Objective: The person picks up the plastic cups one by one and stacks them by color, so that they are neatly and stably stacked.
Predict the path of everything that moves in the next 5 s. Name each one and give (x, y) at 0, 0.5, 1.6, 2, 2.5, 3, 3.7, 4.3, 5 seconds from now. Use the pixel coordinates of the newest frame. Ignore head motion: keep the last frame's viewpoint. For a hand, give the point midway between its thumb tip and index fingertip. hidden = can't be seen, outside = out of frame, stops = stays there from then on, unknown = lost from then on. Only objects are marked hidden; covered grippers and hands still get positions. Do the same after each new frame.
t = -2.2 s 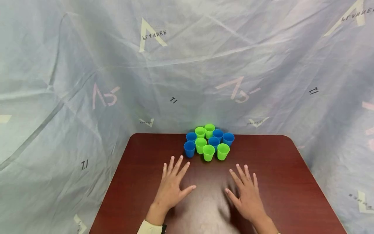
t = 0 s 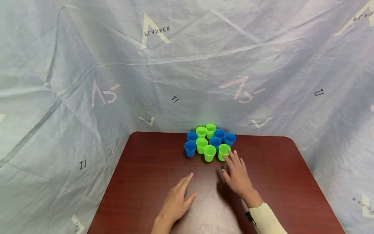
green plastic cup: (224, 152) (224, 152) (224, 152) (223, 152) (224, 154) (224, 160) (214, 172) (207, 178) (204, 188)
left hand: (195, 185) (194, 187) (194, 193) (193, 198) (193, 198) (193, 191) (196, 190) (200, 192) (201, 195)
right hand: (224, 163) (223, 158) (223, 153) (221, 153) (225, 153) (224, 159) (216, 167) (210, 174) (205, 183)

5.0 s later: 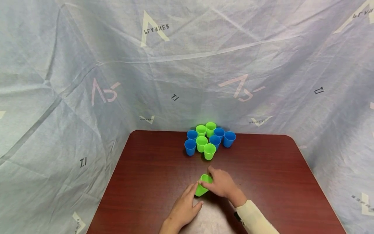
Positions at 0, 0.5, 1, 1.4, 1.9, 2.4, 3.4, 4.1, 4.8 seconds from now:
green plastic cup: (203, 185) (202, 192) (200, 194) (199, 197) stops
left hand: (201, 192) (202, 194) (204, 194) (204, 197) (202, 199) stops
right hand: (205, 181) (201, 191) (198, 197) (199, 196) (202, 181) (205, 170) (203, 162) (203, 157) (205, 156)

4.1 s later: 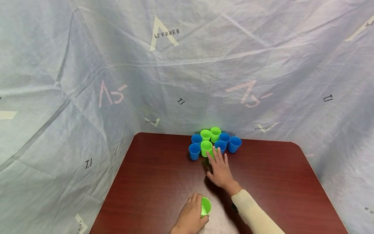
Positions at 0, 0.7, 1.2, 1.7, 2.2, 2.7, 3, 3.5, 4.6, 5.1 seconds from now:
green plastic cup: (205, 207) (205, 206) (206, 207) (206, 206) (205, 206) (205, 207) (205, 207) (205, 207) (205, 211) (202, 214)
green plastic cup: (213, 156) (213, 156) (212, 158) (211, 162) (213, 163) (209, 167) (210, 170) (211, 179) (207, 194) (204, 199)
right hand: (208, 162) (210, 161) (211, 161) (212, 162) (213, 163) (211, 163) (212, 164) (211, 172) (205, 187) (201, 196)

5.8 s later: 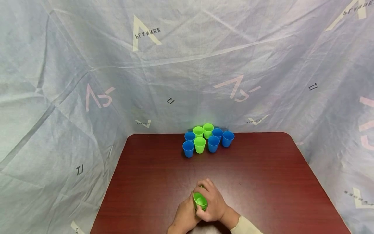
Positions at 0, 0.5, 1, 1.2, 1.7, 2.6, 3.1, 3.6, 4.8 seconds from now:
right hand: (197, 201) (196, 203) (194, 205) (194, 204) (192, 201) (202, 183) (201, 174) (201, 169) (198, 156)

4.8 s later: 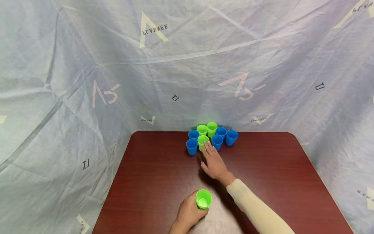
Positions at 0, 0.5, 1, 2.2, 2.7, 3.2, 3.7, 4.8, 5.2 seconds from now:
green plastic cup: (203, 142) (203, 142) (203, 142) (203, 142) (203, 142) (203, 142) hidden (201, 147) (203, 156)
right hand: (201, 154) (202, 152) (201, 151) (199, 146) (199, 145) (199, 145) (201, 143) (199, 148) (200, 148)

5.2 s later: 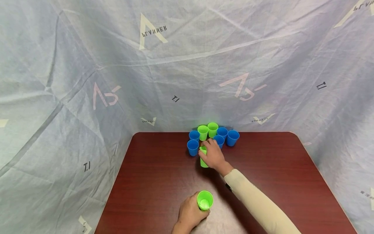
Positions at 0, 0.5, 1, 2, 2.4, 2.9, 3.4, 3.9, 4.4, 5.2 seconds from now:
green plastic cup: (204, 157) (204, 159) (208, 165) (206, 174) (206, 178) (206, 183) (206, 188) (206, 192) (205, 195) (203, 197)
right hand: (201, 149) (204, 149) (206, 156) (206, 163) (206, 166) (204, 170) (203, 176) (201, 183) (200, 187) (199, 196)

